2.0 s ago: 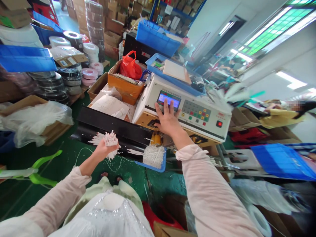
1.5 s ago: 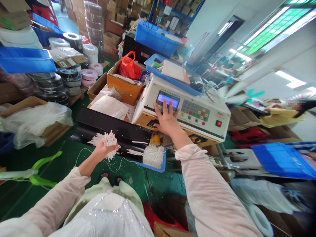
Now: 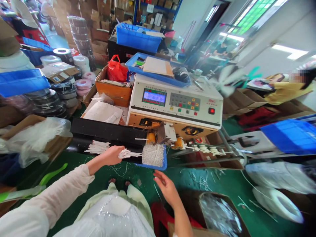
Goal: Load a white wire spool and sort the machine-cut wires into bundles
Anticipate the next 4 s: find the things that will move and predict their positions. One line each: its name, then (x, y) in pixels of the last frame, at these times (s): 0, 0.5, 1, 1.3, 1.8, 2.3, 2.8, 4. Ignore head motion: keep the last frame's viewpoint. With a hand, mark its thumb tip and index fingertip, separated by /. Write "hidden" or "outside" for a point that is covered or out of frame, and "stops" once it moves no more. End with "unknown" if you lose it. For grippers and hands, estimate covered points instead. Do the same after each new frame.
bundle of cut white wires: (126, 154) (138, 156) (139, 156) (134, 155) (135, 155) (139, 156) (136, 161) outside
left hand: (120, 158)/(124, 155) (130, 158)/(135, 155) (142, 165)/(140, 150) (131, 159)/(131, 154) (127, 148)/(124, 144) (134, 163)/(138, 151) (129, 163)/(134, 160) outside
right hand: (156, 177)/(154, 171) (149, 182)/(148, 176) (147, 175)/(146, 171) (157, 161)/(153, 155) unknown

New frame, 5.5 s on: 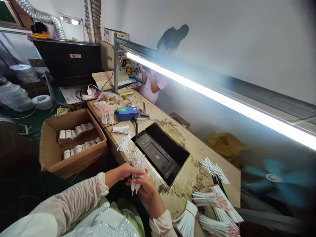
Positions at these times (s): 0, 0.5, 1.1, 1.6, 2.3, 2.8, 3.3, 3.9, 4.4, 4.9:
bundle of cut white wires: (138, 170) (141, 167) (144, 152) (136, 147) (136, 152) (138, 150) (142, 155) (141, 156) stops
left hand: (142, 173)/(144, 170) (146, 166)/(149, 160) (149, 157)/(146, 152) (141, 143)/(139, 142) (141, 149)/(142, 147) (145, 152)/(143, 150) (145, 159)/(145, 148) (144, 160)/(144, 145) stops
right hand: (132, 181)/(131, 174) (141, 171)/(138, 171) (139, 161)/(146, 150) (144, 156)/(145, 160) (145, 155)/(144, 160) (138, 158)/(145, 149) (139, 162)/(145, 149) (140, 165)/(149, 148) (141, 166)/(144, 148) (140, 165)/(142, 148)

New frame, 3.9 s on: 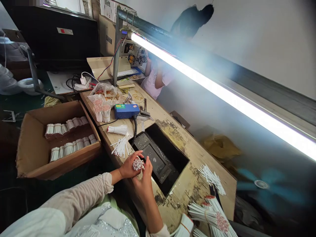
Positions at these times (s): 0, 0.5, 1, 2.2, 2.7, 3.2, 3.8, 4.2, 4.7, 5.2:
left hand: (141, 169)/(142, 152) (143, 171)/(143, 153) (142, 170)/(143, 151) (142, 170)/(141, 148) (141, 167)/(142, 148) (146, 163)/(140, 148) (145, 173)/(150, 168) (143, 169)/(144, 162) (142, 171)/(143, 165) (141, 170)/(141, 163)
right hand: (136, 175)/(148, 157) (137, 176)/(143, 157) (137, 176)/(140, 158) (137, 176)/(140, 158) (140, 173)/(152, 158) (134, 168)/(137, 160) (132, 182)/(132, 174) (137, 176)/(138, 170) (133, 172)/(142, 158) (135, 176)/(140, 159)

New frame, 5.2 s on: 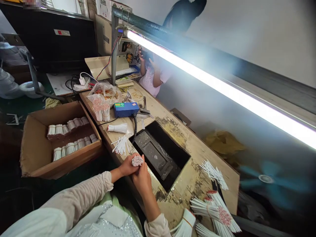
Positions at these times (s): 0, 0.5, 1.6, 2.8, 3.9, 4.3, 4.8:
bundle of cut white wires: (137, 161) (126, 162) (112, 149) (107, 150) (107, 151) stops
left hand: (142, 167)/(141, 160) (136, 167)/(134, 164) (121, 152)/(120, 151) (113, 158)/(113, 152) (115, 158)/(114, 152) (115, 159)/(114, 152) (112, 164)/(115, 153)
right hand: (135, 173)/(140, 157) (131, 162)/(130, 162) (118, 148)/(118, 150) (115, 151)/(115, 151) (116, 152)/(114, 151) (116, 152)/(113, 150) (113, 152)/(112, 152)

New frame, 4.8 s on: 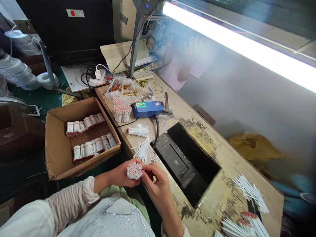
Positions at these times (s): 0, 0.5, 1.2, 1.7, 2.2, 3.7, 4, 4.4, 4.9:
bundle of cut white wires: (134, 171) (134, 171) (135, 168) (132, 165) (135, 167) (131, 166) (134, 167) (135, 170) (137, 174)
left hand: (141, 186)/(142, 170) (139, 187)/(142, 170) (140, 183)/(141, 171) (137, 180)/(138, 165) (138, 184)/(142, 167) (137, 181)/(138, 166) (139, 184)/(140, 167) (138, 188)/(142, 169) (137, 185)/(143, 173)
right hand: (142, 171)/(140, 171) (142, 172)/(141, 170) (157, 156)/(157, 158) (144, 154)/(146, 151) (144, 169)/(142, 170) (145, 154)/(147, 152) (142, 168)/(141, 170) (144, 172)/(141, 172) (148, 175)/(147, 177)

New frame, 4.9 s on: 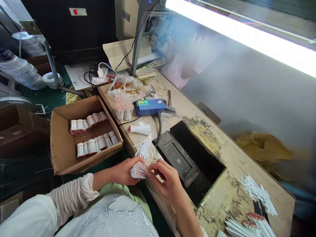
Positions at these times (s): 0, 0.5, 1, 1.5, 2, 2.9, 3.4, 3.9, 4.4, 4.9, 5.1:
bundle of cut white wires: (139, 170) (139, 173) (141, 172) (140, 173) (136, 190) outside outside outside (138, 199) (137, 175) (138, 171)
left hand: (139, 181)/(144, 170) (139, 181)/(145, 170) (138, 182)/(146, 171) (143, 192)/(146, 174) (143, 213)/(141, 190) unknown
right hand: (150, 172)/(149, 173) (148, 172)/(147, 176) (151, 169)/(151, 173) (149, 167)/(149, 168) (152, 175)/(153, 177) outside outside (136, 231)/outside (147, 199)/(143, 199) (141, 176)/(140, 177) (143, 172)/(140, 172)

